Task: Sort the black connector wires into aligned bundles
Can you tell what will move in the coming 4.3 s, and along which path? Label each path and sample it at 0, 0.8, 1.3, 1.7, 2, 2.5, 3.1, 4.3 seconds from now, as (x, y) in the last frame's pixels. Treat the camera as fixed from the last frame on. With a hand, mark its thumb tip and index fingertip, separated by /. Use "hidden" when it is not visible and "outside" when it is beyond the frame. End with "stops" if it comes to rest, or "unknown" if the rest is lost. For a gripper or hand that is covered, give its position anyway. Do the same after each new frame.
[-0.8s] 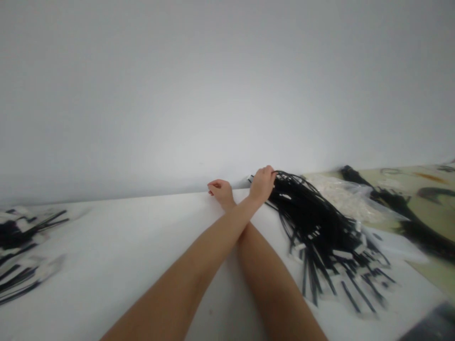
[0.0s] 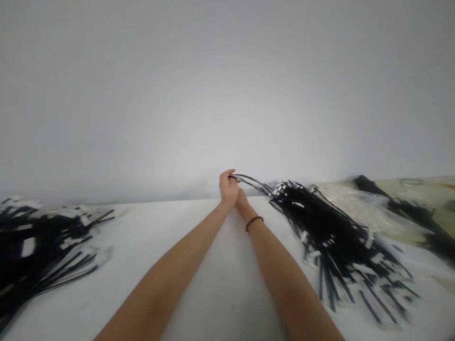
black wire harness with white connectors: (257, 183) (215, 182) (220, 179) (214, 181) (209, 210) (205, 226) (210, 230) (212, 230)
left hand: (232, 177)/(235, 171) (179, 184)/(177, 183) (179, 182)/(180, 180) (174, 180)/(180, 178) (193, 185)/(197, 185) (196, 198)/(196, 197) (203, 206)/(207, 205) (207, 204)/(211, 203)
right hand: (225, 194)/(221, 187) (235, 184)/(233, 180) (245, 179)/(239, 176) (243, 179)/(238, 179) (226, 189)/(226, 194) (217, 201)/(220, 198) (216, 202)/(215, 202) (216, 203)/(216, 203)

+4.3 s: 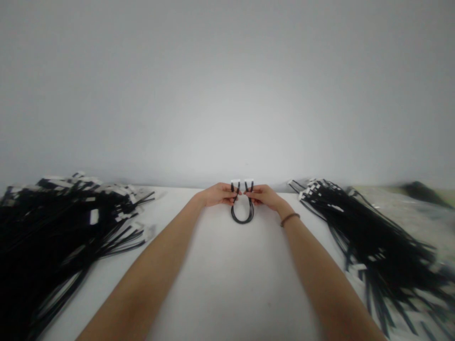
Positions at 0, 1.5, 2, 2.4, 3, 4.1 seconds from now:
black wire harness with white connectors: (242, 222) (242, 222) (243, 216) (233, 213) (236, 210) (240, 216)
left hand: (237, 196)/(241, 195) (238, 194)/(240, 196) (251, 184)/(249, 188) (246, 181)/(239, 188) (230, 188)/(232, 186) (238, 194)/(239, 186)

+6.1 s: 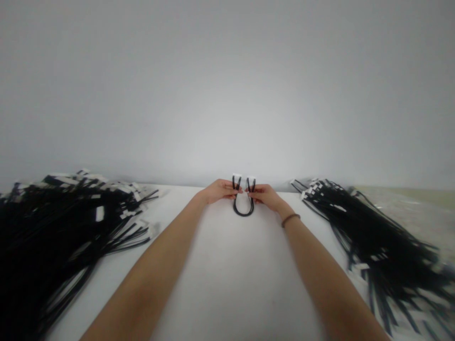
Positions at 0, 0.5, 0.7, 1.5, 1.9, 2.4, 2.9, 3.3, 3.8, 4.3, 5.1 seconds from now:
black wire harness with white connectors: (244, 215) (244, 215) (244, 215) (244, 215) (249, 234) (246, 246) (246, 247) (247, 248) (246, 248) (246, 249) (243, 252)

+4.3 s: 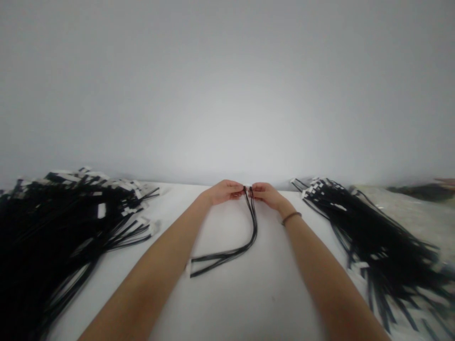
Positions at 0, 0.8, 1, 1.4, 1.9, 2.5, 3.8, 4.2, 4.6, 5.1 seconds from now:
black wire harness with white connectors: (246, 247) (244, 250) (243, 251) (241, 253) (241, 255) (242, 251) (238, 250) (242, 240) (264, 189) (244, 177)
left hand: (244, 189)/(245, 192) (244, 189)/(244, 192) (243, 189)/(243, 192) (243, 189)/(241, 193) (243, 192)/(239, 194) (244, 198)/(241, 194) (252, 193)/(252, 191) (245, 189)/(246, 188) (229, 180)/(229, 178) (207, 171)/(204, 170)
right hand: (251, 196)/(251, 194) (249, 197)/(249, 196) (249, 197)/(249, 196) (248, 198)/(248, 196) (249, 200)/(249, 196) (249, 201)/(248, 196) (241, 200)/(242, 180) (239, 199)/(242, 181) (260, 178)/(251, 177) (275, 171)/(265, 173)

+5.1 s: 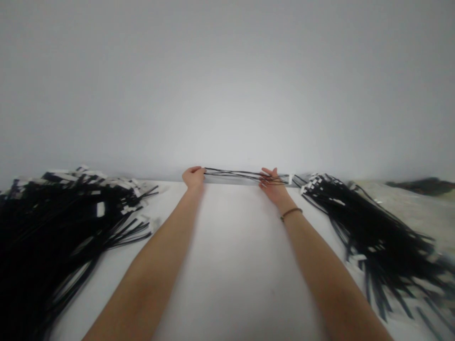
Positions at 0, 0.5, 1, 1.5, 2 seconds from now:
left hand: (206, 169)/(202, 167) (200, 168)/(192, 165) (199, 167)/(193, 166) (200, 170)/(197, 167) (204, 170)/(202, 168)

